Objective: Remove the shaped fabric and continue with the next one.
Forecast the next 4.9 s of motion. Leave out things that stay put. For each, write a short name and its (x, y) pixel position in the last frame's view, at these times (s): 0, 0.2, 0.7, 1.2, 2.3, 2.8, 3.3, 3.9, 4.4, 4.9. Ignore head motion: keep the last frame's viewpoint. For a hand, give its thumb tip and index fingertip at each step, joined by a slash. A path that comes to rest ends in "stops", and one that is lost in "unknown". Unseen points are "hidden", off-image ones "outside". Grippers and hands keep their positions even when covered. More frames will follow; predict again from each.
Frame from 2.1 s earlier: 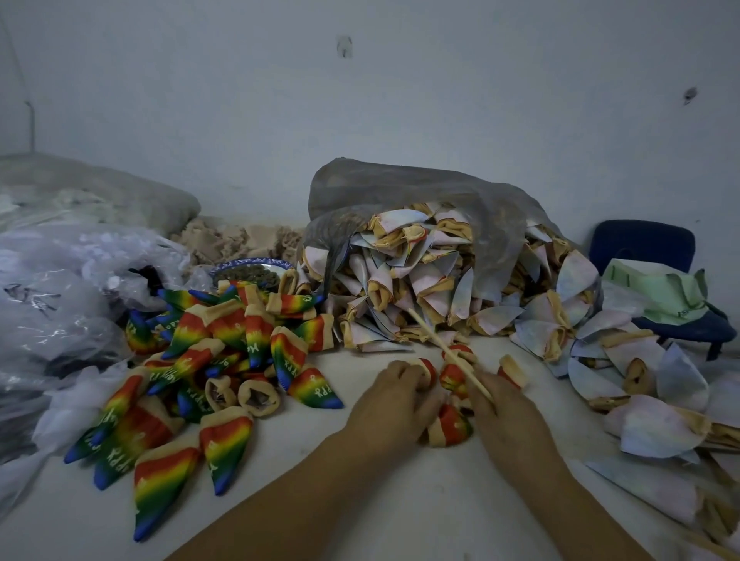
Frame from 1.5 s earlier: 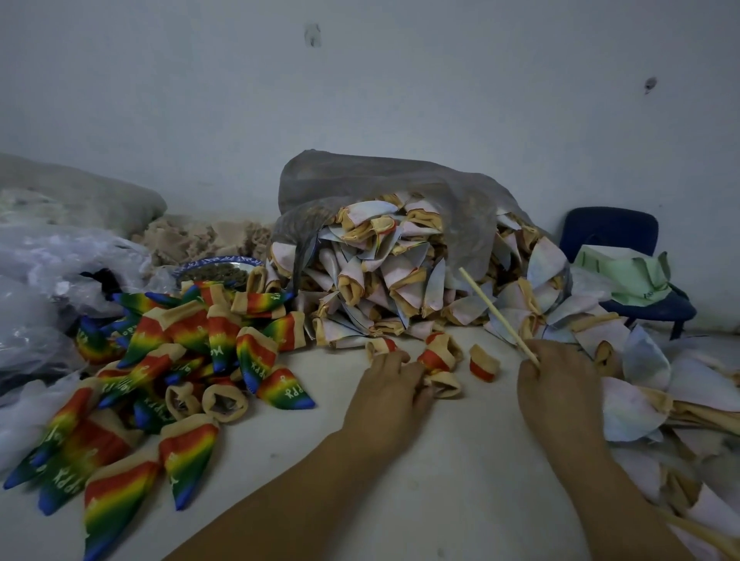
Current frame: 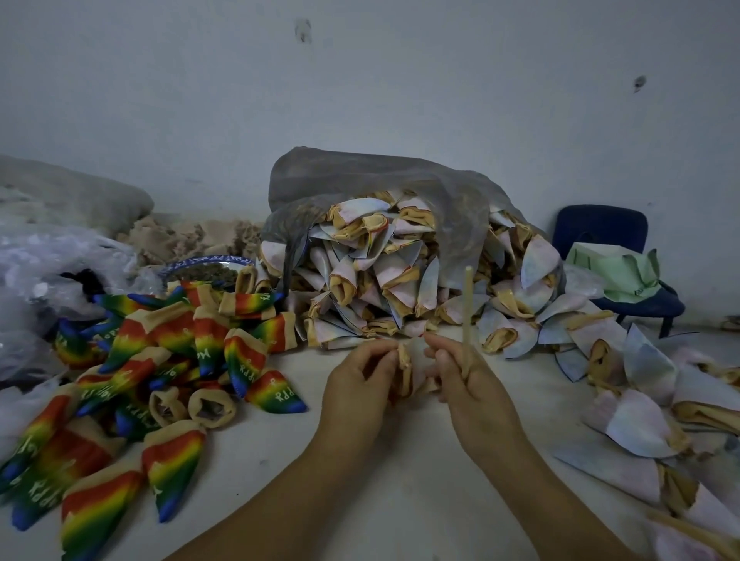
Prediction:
wooden stick: (467, 324) (406, 349) (448, 312) (427, 335) (479, 324) (469, 337) (462, 316) (425, 317) (468, 315) (439, 317)
rainbow fabric cone: (413, 368) (396, 361) (417, 360) (411, 353) (421, 356) (419, 364) (419, 373) (407, 368) (397, 362) (401, 364)
left hand: (394, 348)/(409, 341) (386, 347)/(398, 342) (406, 348)/(408, 347) (411, 363)/(426, 361) (413, 357)/(419, 359) (408, 352)/(428, 357) (417, 346)/(426, 352) (394, 355)/(401, 347) (376, 342)/(388, 348) (389, 350)/(398, 345)
right hand: (438, 351)/(420, 332) (403, 367)/(405, 347) (428, 361)/(424, 369) (414, 364)/(407, 372) (436, 352)/(423, 360) (436, 343)/(426, 366) (436, 344)/(423, 357) (406, 361)/(420, 348) (444, 345)/(436, 361) (418, 354)/(413, 356)

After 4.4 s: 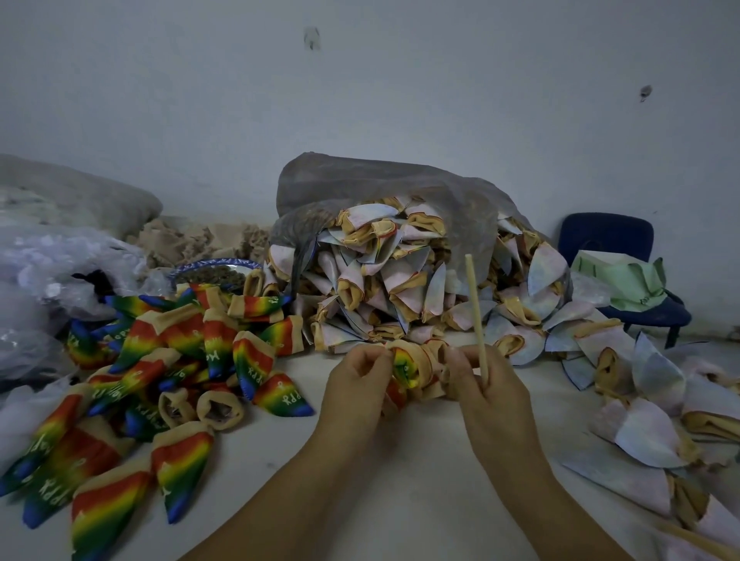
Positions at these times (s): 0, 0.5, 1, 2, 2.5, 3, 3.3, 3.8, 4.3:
wooden stick: (478, 320) (447, 323) (431, 336) (469, 355) (491, 317) (404, 348) (436, 325) (431, 337) (441, 326)
rainbow fabric cone: (409, 365) (414, 368) (424, 376) (426, 373) (455, 405) (506, 384) stops
rainbow fabric cone: (335, 337) (335, 337) (335, 337) (335, 337) (335, 337) (337, 338) (360, 330) (427, 336) (421, 356)
left hand: (384, 346)/(396, 353) (397, 354)/(406, 350) (407, 364)/(417, 364) (406, 358)/(421, 352) (391, 353)/(399, 356) (359, 381)/(342, 346) (338, 329)/(345, 320) (420, 348)/(421, 328) (413, 354)/(421, 341)
right hand: (453, 350)/(444, 366) (426, 358)/(422, 361) (431, 371)/(428, 375) (438, 368)/(437, 367) (464, 352)/(458, 356) (431, 386)/(420, 392) (451, 369)/(435, 367) (420, 363)/(410, 353) (427, 358)/(424, 369)

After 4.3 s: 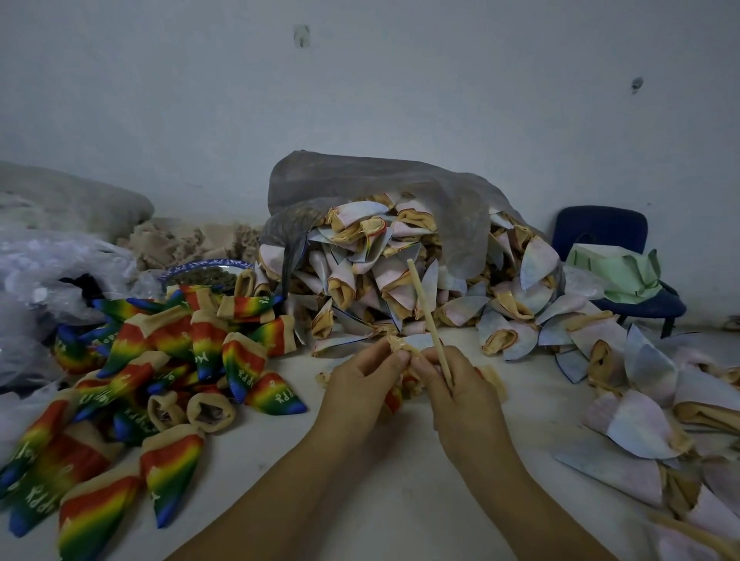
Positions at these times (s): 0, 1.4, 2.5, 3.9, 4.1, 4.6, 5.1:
wooden stick: (430, 323) (452, 309) (475, 340) (494, 290) (436, 334) (423, 337) (448, 318)
rainbow fabric cone: (410, 353) (421, 359) (424, 379) (465, 382) hidden hidden hidden
rainbow fabric cone: (325, 378) (325, 378) (325, 378) (348, 368) (347, 374) (422, 346) (413, 356)
left hand: (404, 351)/(412, 338) (411, 358)/(422, 356) (411, 344)/(428, 370) (352, 368)/(350, 349) (338, 370)/(350, 376) (414, 359)/(430, 341) (396, 356)/(409, 346)
right hand: (417, 355)/(414, 366) (440, 349)/(439, 360) (439, 348)/(427, 361) (480, 334)/(482, 354) (451, 363)/(446, 369) (425, 358)/(425, 343) (422, 358)/(413, 371)

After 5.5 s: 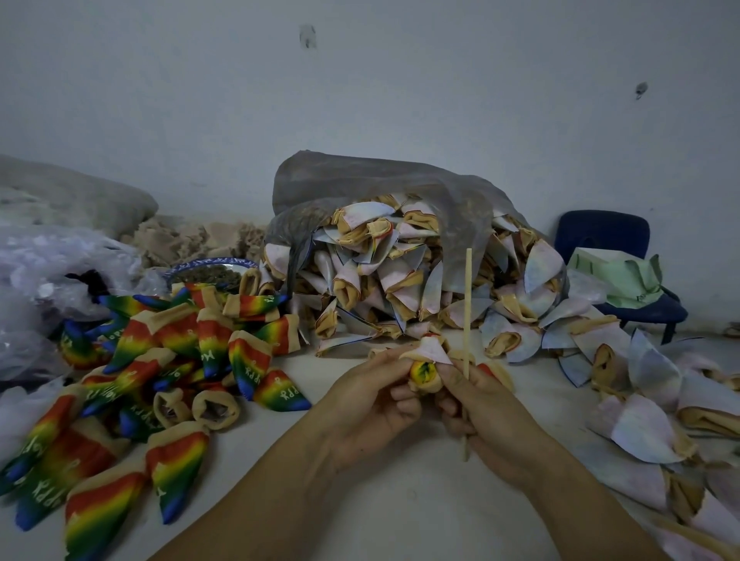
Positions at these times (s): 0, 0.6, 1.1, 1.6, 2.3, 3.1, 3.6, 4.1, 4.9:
wooden stick: (467, 347) (468, 313) (484, 309) (448, 321) (468, 357) (485, 354) (429, 351) (455, 325) (420, 344)
rainbow fabric cone: (425, 365) (435, 376) (431, 366) (410, 378) (410, 382) (426, 380) (451, 406) (453, 402) hidden
rainbow fabric cone: (343, 344) (343, 344) (343, 344) (343, 344) (343, 344) (343, 344) (350, 343) (357, 344) (408, 367)
left hand: (417, 366)/(433, 355) (434, 358)/(448, 366) (418, 347)/(435, 367) (401, 344)/(424, 375) (402, 341)/(428, 366) (415, 355)/(423, 343) (353, 359)/(355, 343) (345, 348)/(348, 330) (426, 346)/(427, 338)
right hand: (439, 364)/(425, 380) (455, 339)/(430, 367) (458, 340)/(449, 353) (417, 364)/(418, 375) (429, 367)/(443, 385) (442, 365)/(434, 372) (448, 373)/(450, 393) (461, 352)/(453, 362) (419, 365)/(410, 353)

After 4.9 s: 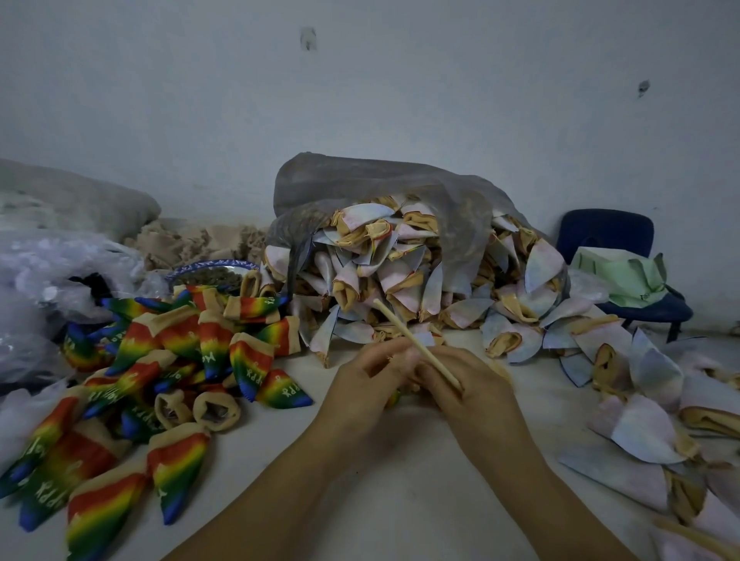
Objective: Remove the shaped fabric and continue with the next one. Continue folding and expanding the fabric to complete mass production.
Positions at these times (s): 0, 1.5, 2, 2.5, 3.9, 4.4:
wooden stick: (419, 345) (483, 340) (447, 315) (472, 340) (482, 341) (476, 351)
rainbow fabric cone: (407, 368) (433, 367) (417, 363) (416, 367) (427, 359) (418, 364)
left hand: (424, 346)/(426, 338) (423, 355)/(432, 357) (405, 345)/(420, 347) (402, 349)/(412, 332) (406, 360)/(417, 358) (402, 343)/(421, 353)
right hand: (418, 366)/(409, 354) (446, 348)/(435, 358) (435, 347)/(428, 359) (439, 349)/(427, 363) (441, 354)/(429, 361) (441, 352)/(426, 367)

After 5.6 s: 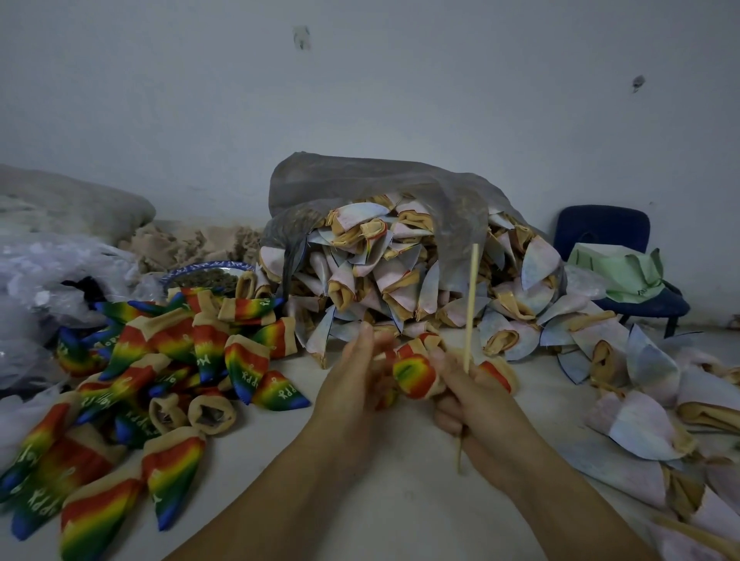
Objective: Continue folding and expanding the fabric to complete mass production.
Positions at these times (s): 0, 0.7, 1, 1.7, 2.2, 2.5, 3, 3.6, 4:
wooden stick: (467, 350) (373, 375) (370, 388) (374, 393) (379, 392) (367, 393) (373, 389) (372, 387) hidden
rainbow fabric cone: (417, 374) (321, 355) (326, 363) (334, 358) (334, 356) (329, 352) (327, 356) (324, 352) (338, 338)
left hand: (373, 318)/(401, 337) (323, 323)/(335, 317) (327, 322)/(340, 326) (362, 336)/(351, 366) (358, 329)/(359, 366) (362, 336)/(361, 373) (356, 331)/(369, 363) (350, 327)/(360, 364) (358, 322)/(371, 344)
right hand: (433, 350)/(432, 378) (409, 388)/(413, 418) (399, 398)/(417, 422) (385, 396)/(388, 431) (396, 406)/(416, 425) (377, 405)/(383, 430) (384, 395)/(389, 423) (384, 396)/(394, 428) (378, 388)/(375, 428)

